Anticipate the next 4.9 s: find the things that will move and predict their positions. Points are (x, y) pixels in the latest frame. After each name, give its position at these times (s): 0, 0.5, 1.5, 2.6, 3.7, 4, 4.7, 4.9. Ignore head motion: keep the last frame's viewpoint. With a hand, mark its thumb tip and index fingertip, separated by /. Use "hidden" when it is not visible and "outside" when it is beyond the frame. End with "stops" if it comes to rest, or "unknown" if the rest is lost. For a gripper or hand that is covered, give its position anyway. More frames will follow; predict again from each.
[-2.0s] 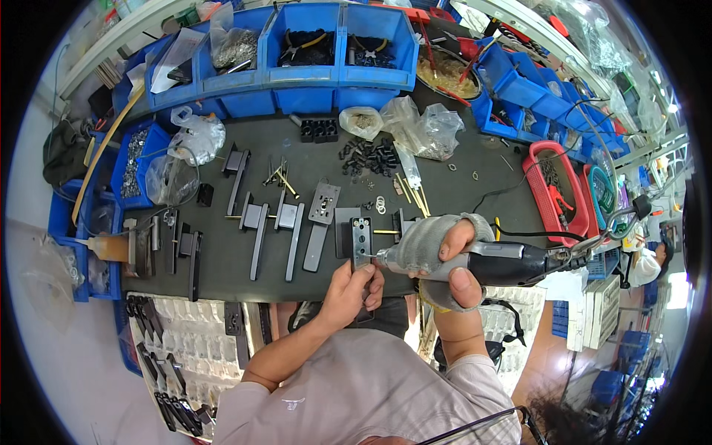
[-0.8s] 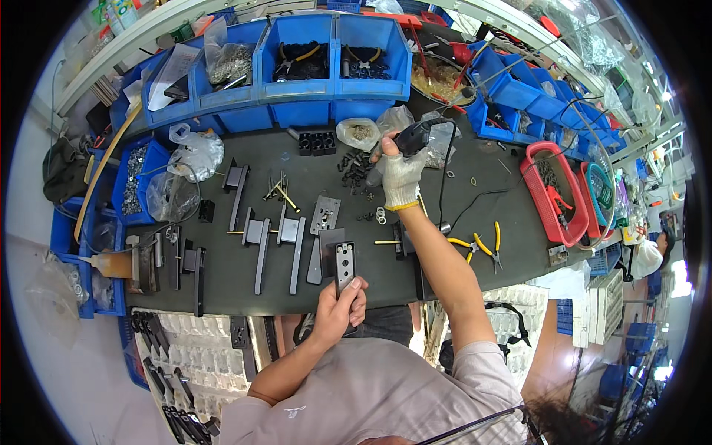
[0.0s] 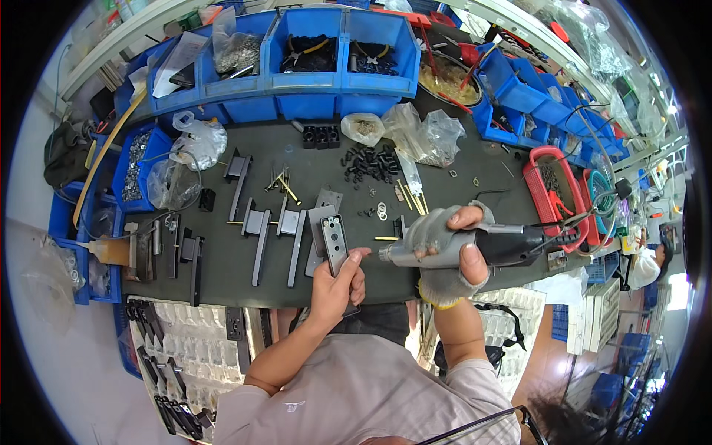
dark gray door handle with silver perforated plate: (337, 251) (339, 256) (356, 261) (353, 260) (357, 228) (323, 220) (385, 205) (378, 196)
gray and black electric screwdriver: (473, 246) (474, 263) (469, 251) (473, 255) (430, 219) (389, 196) (432, 211) (431, 213)
left hand: (358, 255)/(368, 256) (357, 261)/(368, 270) (363, 272)/(380, 281) (362, 272)/(377, 282) (380, 254)/(378, 268) (350, 239)/(344, 246) (399, 230)/(401, 251) (391, 216)/(398, 240)
right hand: (469, 254)/(454, 222) (477, 278)/(457, 242) (459, 258)/(448, 221) (476, 269)/(457, 224) (388, 224)/(410, 200) (372, 224)/(400, 185) (417, 240)/(442, 204) (418, 242)/(441, 207)

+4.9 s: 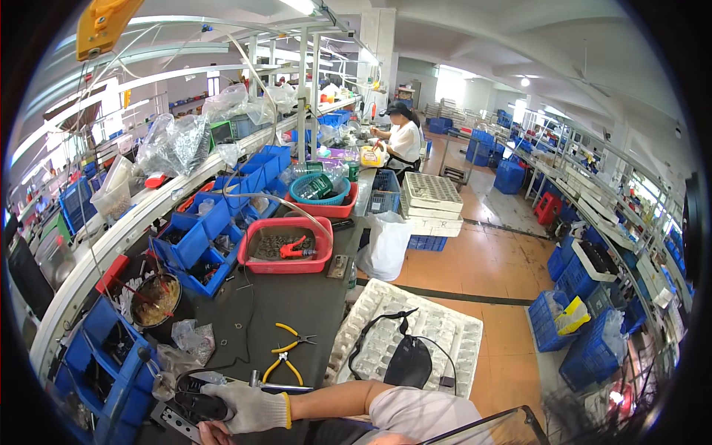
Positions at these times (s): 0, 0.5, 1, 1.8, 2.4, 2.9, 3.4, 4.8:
dark gray door handle with silver perforated plate: (184, 426) (184, 426) (189, 441) outside outside outside outside outside
gray and black electric screwdriver: (200, 406) (204, 409) (203, 414) (238, 406) (239, 407) (240, 407) (237, 407) (233, 400)
left hand: (201, 425)/(219, 430) (211, 427)/(225, 432) (209, 438)/(221, 440) (227, 444)/outside (229, 444)/outside outside outside outside
right hand: (216, 423)/(200, 397) (217, 428)/(203, 408) (221, 435)/(205, 413) (230, 429)/(218, 410) (234, 429)/(223, 410) (233, 427)/(223, 407) (230, 424)/(225, 401) (230, 419)/(219, 396)

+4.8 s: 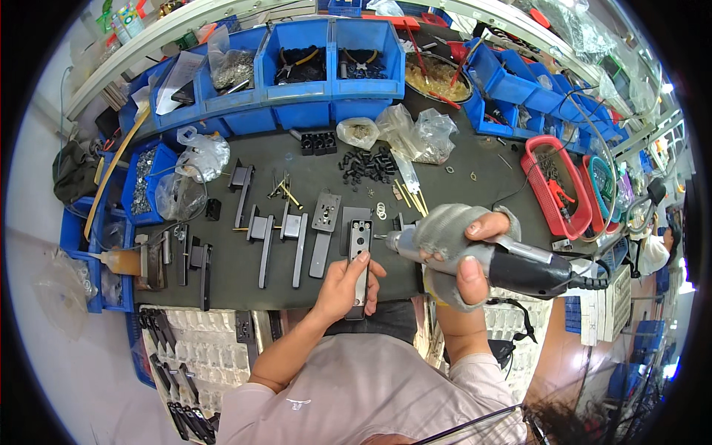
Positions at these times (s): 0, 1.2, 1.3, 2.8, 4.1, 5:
dark gray door handle with silver perforated plate: (359, 247) (371, 234) (371, 234) (343, 232) (343, 238) (339, 240)
gray and black electric screwdriver: (484, 259) (427, 215) (427, 215) (482, 263) (478, 268) (479, 269)
left hand: (363, 252)/(380, 275) (391, 255)/(390, 271) (392, 256)/(389, 272) (362, 242)/(365, 254) (358, 246)/(368, 263) (357, 243)/(363, 262)
right hand: (460, 268)/(468, 232) (391, 224)/(410, 203) (393, 223)/(412, 202) (441, 265)/(455, 237) (462, 283)/(463, 245) (459, 273)/(468, 240)

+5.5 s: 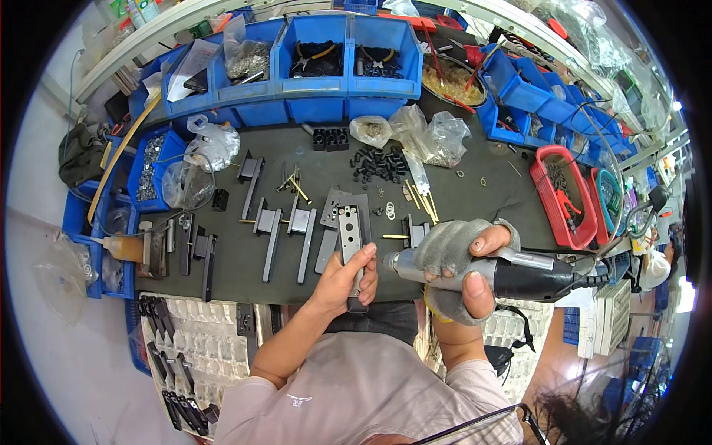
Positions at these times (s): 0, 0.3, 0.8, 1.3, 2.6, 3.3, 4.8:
dark gray door handle with silver perforated plate: (352, 238) (354, 237) (356, 236) (355, 243) stops
gray and black electric screwdriver: (489, 273) (491, 270) (494, 269) (489, 266) (481, 278) (495, 279) (502, 287)
left hand: (370, 244)/(370, 266) (372, 245)/(371, 267) (363, 239)/(378, 260) (369, 256)/(384, 257) (360, 240)/(392, 244) (364, 241)/(393, 247) (380, 255)/(385, 272)
right hand: (471, 285)/(476, 247) (469, 274)/(474, 240) (479, 276)/(482, 241) (473, 277)/(476, 239) (458, 287)/(460, 254) (485, 295)/(486, 254) (488, 305)/(490, 262)

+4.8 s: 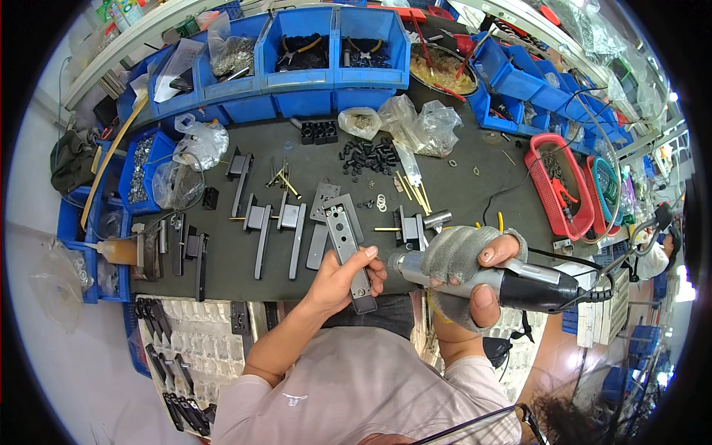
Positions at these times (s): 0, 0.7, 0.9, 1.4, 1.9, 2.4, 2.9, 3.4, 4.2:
dark gray door handle with silver perforated plate: (345, 243) (346, 241) (342, 234) (336, 228) (334, 227) (379, 164) (381, 168) (381, 162) (348, 168)
gray and black electric screwdriver: (495, 281) (496, 277) (497, 289) (481, 288) (481, 280) (510, 258) (512, 250) (520, 257) (490, 187)
left hand: (370, 249)/(376, 266) (366, 243)/(385, 256) (360, 234)/(379, 245) (353, 226)/(376, 227) (351, 222)/(371, 223) (368, 179)/(360, 176) (365, 180)/(362, 171) (367, 180)/(364, 172) (360, 189)/(353, 190)
right hand: (480, 301)/(483, 255) (481, 282)/(488, 246) (492, 303)/(497, 266) (465, 310)/(465, 266) (461, 288)/(468, 253) (489, 253)/(497, 225) (486, 245)/(494, 222) (497, 251)/(503, 226) (463, 172)/(476, 158)

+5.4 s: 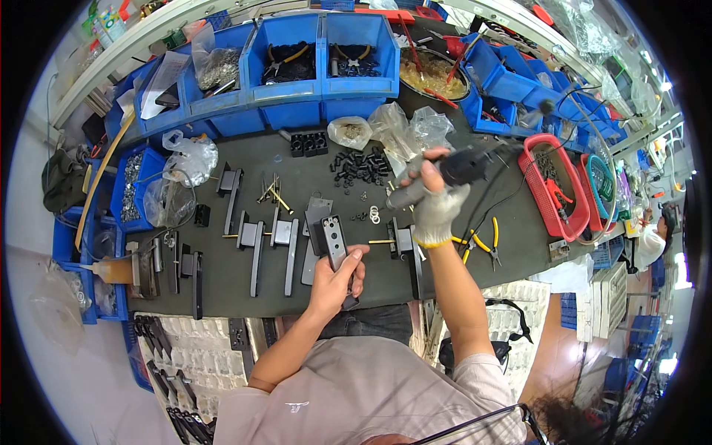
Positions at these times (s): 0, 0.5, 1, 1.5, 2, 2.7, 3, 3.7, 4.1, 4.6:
dark gray door handle with silver perforated plate: (336, 249) (337, 248) (341, 248) (328, 245) (328, 245) (336, 243) (329, 242) (331, 240) (296, 229) (319, 240)
gray and black electric screwdriver: (445, 175) (472, 244) (477, 261) (469, 291) (465, 293) (471, 296) (476, 299) (469, 288) (431, 260) (416, 248)
left hand: (359, 252)/(366, 252) (363, 250)/(370, 258) (358, 250)/(373, 259) (343, 240)/(366, 237) (344, 240)/(367, 237) (352, 241)/(376, 238) (345, 238)/(367, 233) (348, 236)/(370, 232) (329, 224)/(344, 205) (359, 230)/(371, 204)
right hand: (424, 164)/(430, 154) (460, 248)/(452, 216) (464, 265)/(462, 234) (452, 302)/(451, 268) (444, 304)/(446, 275) (459, 321)/(446, 273) (472, 316)/(464, 273) (458, 304)/(449, 267) (380, 282)/(400, 247) (378, 262)/(398, 236)

